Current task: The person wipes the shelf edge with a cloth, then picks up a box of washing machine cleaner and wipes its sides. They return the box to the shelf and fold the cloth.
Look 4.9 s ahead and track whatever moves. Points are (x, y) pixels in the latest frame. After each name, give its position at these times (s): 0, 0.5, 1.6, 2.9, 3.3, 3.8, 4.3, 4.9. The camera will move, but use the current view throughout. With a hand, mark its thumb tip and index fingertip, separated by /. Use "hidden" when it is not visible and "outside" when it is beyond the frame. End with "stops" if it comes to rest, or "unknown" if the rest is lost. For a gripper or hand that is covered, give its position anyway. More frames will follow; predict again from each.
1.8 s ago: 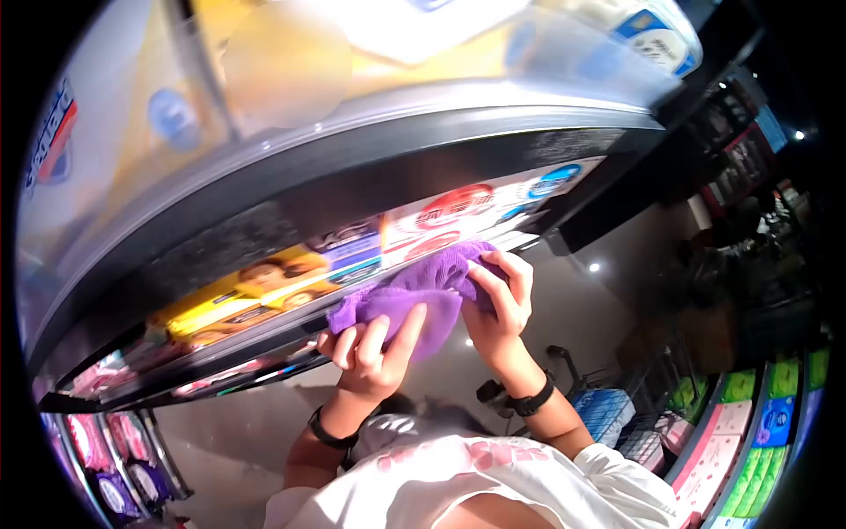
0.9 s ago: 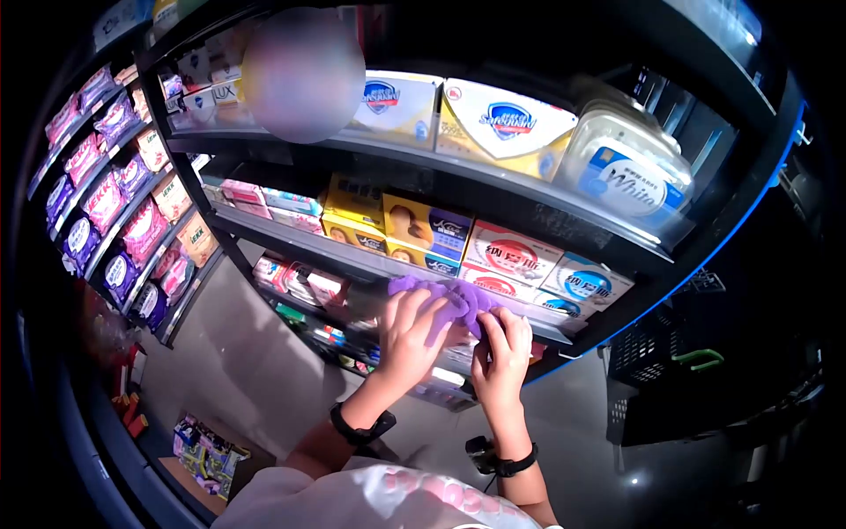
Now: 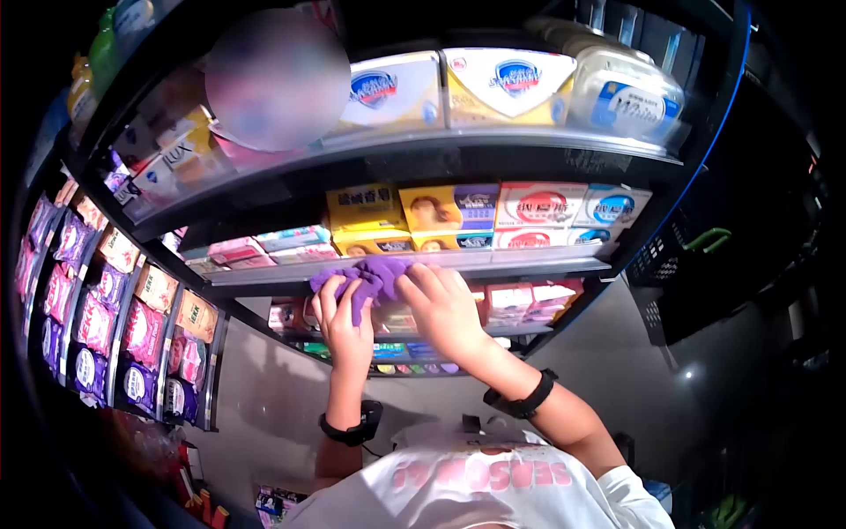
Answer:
purple cloth: (371, 280) (449, 273) (376, 280) (461, 288) (448, 280) (452, 303) (392, 333) (424, 366)
left hand: (366, 299)/(358, 284) (456, 310)/(446, 278) (368, 308)/(364, 289) (463, 327)/(472, 309) (448, 320)/(458, 298) (438, 334)/(456, 320) (347, 339)/(340, 317) (394, 350)/(403, 327)
right hand: (415, 302)/(403, 277) (492, 287)/(483, 267) (422, 306)/(401, 281) (493, 327)/(485, 292) (473, 317)/(467, 289) (480, 338)/(471, 309) (478, 362)/(476, 318) (444, 388)/(434, 374)

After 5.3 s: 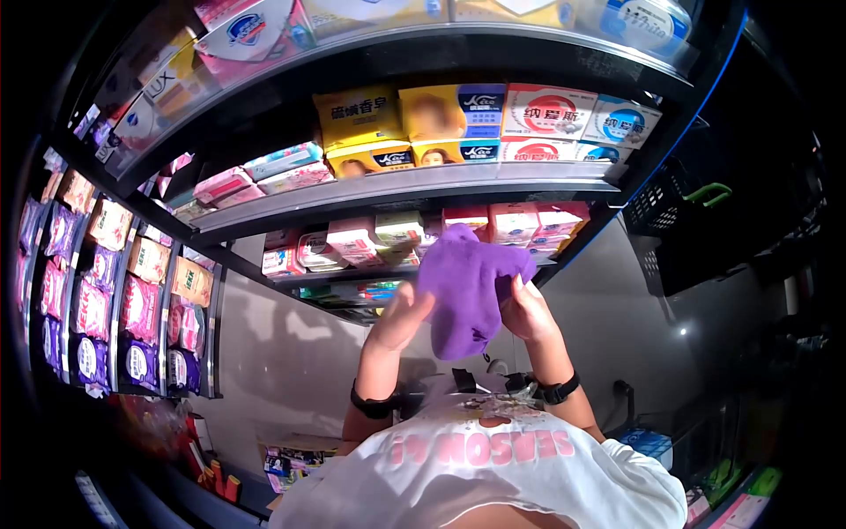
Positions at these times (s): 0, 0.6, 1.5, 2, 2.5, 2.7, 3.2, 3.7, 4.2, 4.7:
purple cloth: (467, 286) (468, 293) (476, 298) (487, 297) (486, 264) (499, 231) (406, 226) (481, 218) (365, 227) (359, 213)
left hand: (420, 293)/(442, 279) (436, 284)/(445, 266) (429, 279)/(440, 266) (409, 306)/(432, 251) (468, 270)/(480, 247) (469, 230)/(475, 196) (369, 230)/(376, 195) (461, 229)/(461, 187) (352, 235)/(343, 198) (356, 232)/(349, 200)
right hand: (513, 276)/(483, 254) (498, 292)/(487, 280) (510, 283)/(494, 270) (552, 274)/(524, 270) (514, 284)/(508, 252) (528, 252)/(519, 205) (426, 233)/(417, 190) (498, 223)/(489, 185) (383, 237)/(371, 198) (377, 246)/(364, 203)

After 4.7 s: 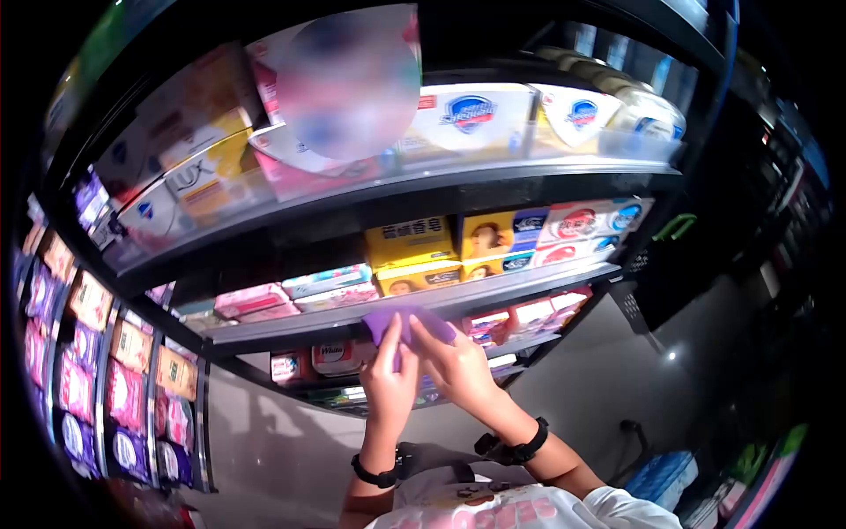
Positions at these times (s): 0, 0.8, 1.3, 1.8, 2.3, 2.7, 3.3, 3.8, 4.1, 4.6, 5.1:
purple cloth: (407, 328) (496, 221) (580, 217) (438, 235) (501, 223) (449, 234) (518, 224) (474, 230) (532, 224) (452, 230) (541, 224)
left hand: (404, 346)/(396, 317) (474, 260)/(463, 211) (565, 250)/(577, 205) (441, 259)/(418, 219) (497, 253)/(478, 209) (440, 261)/(417, 221) (517, 251)/(497, 207) (467, 260)/(442, 216) (513, 257)/(518, 212) (438, 260)/(414, 223) (516, 266)/(528, 212)
right hand: (427, 358)/(414, 319) (487, 257)/(489, 205) (559, 249)/(577, 205) (433, 282)/(431, 219) (504, 257)/(503, 212) (443, 264)/(452, 207) (518, 246)/(525, 204) (474, 261)/(477, 210) (533, 240)/(538, 213) (444, 258)/(453, 209) (544, 232)/(545, 210)

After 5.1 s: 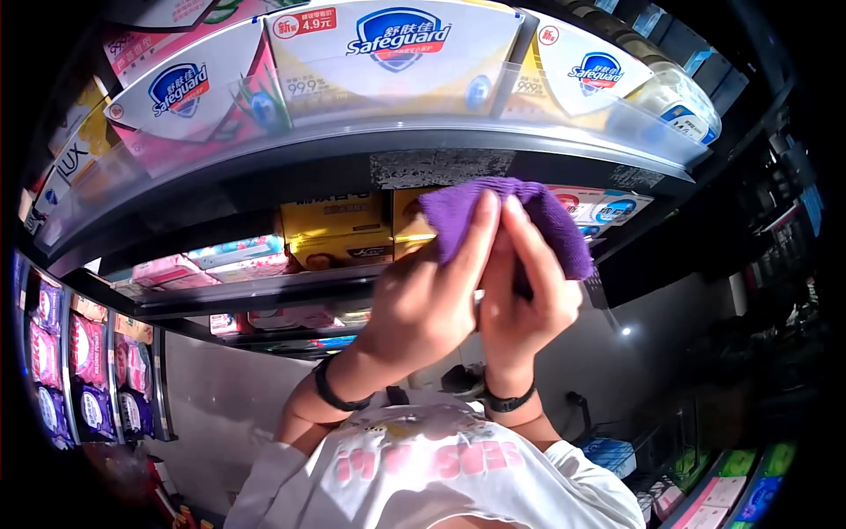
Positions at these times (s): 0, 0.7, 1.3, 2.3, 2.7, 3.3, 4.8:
purple cloth: (502, 216) (526, 212) (340, 230) (472, 298) (459, 307) (328, 329) (280, 318)
left hand: (460, 261)/(485, 199) (489, 254)/(503, 205) (357, 260)/(306, 216) (440, 298)/(439, 276) (435, 303)/(446, 288) (296, 336)/(310, 306) (264, 327)/(255, 299)
right hand: (505, 226)/(512, 199) (521, 230)/(534, 199) (332, 266)/(327, 210) (473, 321)/(481, 299) (462, 296)/(462, 266) (352, 315)/(336, 283) (309, 332)/(288, 291)

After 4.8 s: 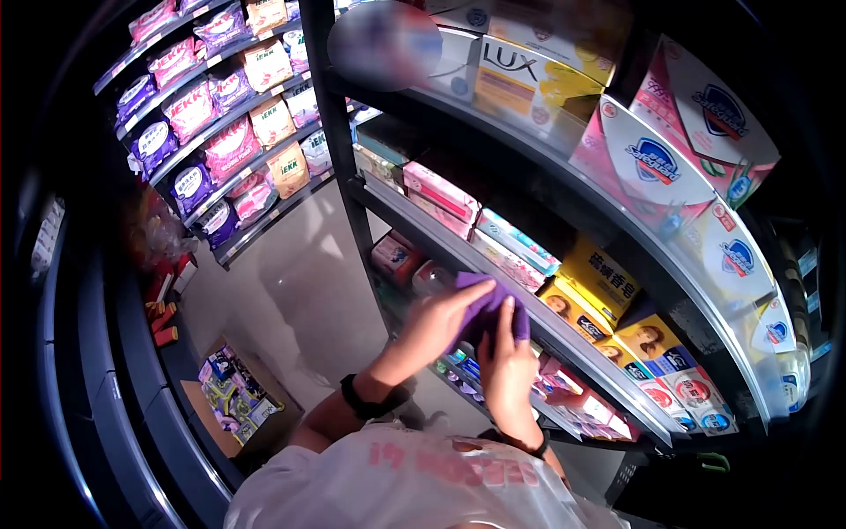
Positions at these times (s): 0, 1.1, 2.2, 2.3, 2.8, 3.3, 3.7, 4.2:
purple cloth: (486, 308) (258, 224) (306, 131) (319, 133) (334, 164) (368, 217) (388, 261) (399, 273)
left hand: (469, 302)/(487, 281) (256, 232)/(253, 218) (302, 141)/(309, 133) (317, 145)/(327, 133) (342, 163)/(356, 165) (371, 213)/(381, 223) (394, 258)/(394, 262) (406, 269)/(410, 272)
right hand: (490, 335)/(511, 298) (264, 242)/(257, 223) (302, 144)/(307, 133) (317, 145)/(324, 134) (345, 164)/(346, 167) (366, 209)/(375, 209) (383, 265)/(388, 266) (394, 283)/(401, 278)

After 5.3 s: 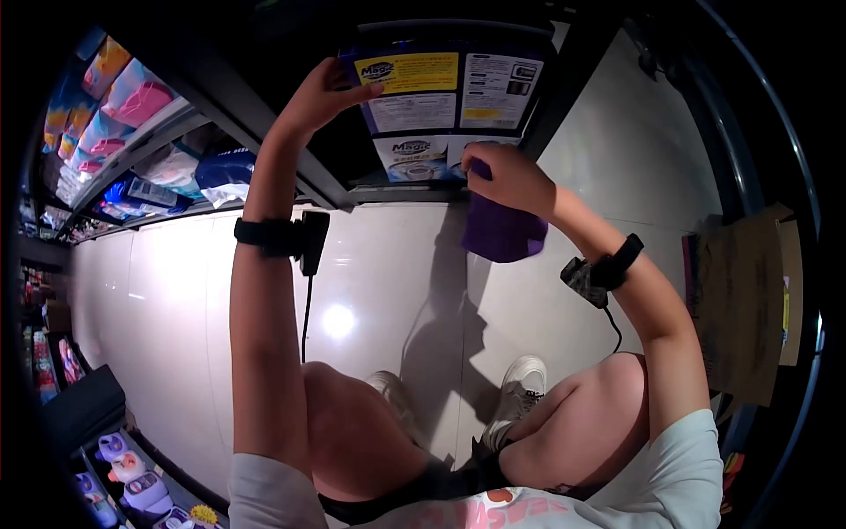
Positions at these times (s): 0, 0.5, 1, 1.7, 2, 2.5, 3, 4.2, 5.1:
purple cloth: (502, 225) (457, 267) (457, 267) (457, 267) (457, 267) (457, 267) (457, 267) hidden hidden
blue and white washing machine cleaner box: (449, 90) (441, 90) (440, 95) (439, 107) (431, 107) (428, 148) (339, 219) (372, 217) (438, 218)
left hand: (383, 94)/(361, 68) (379, 78)/(360, 60) (372, 98)/(357, 62) (389, 152)/(380, 123) (387, 148)/(380, 129) (399, 168)/(394, 141) (375, 263)/(391, 235) (316, 182)/(378, 181) (324, 224)/(349, 196)
right hand: (469, 179)/(466, 167) (456, 91)/(453, 67) (448, 90)/(443, 35) (453, 93)/(453, 42) (452, 109)/(449, 61) (491, 147)/(486, 77) (414, 203)/(388, 133) (447, 158)/(455, 92) (436, 127)/(431, 104)

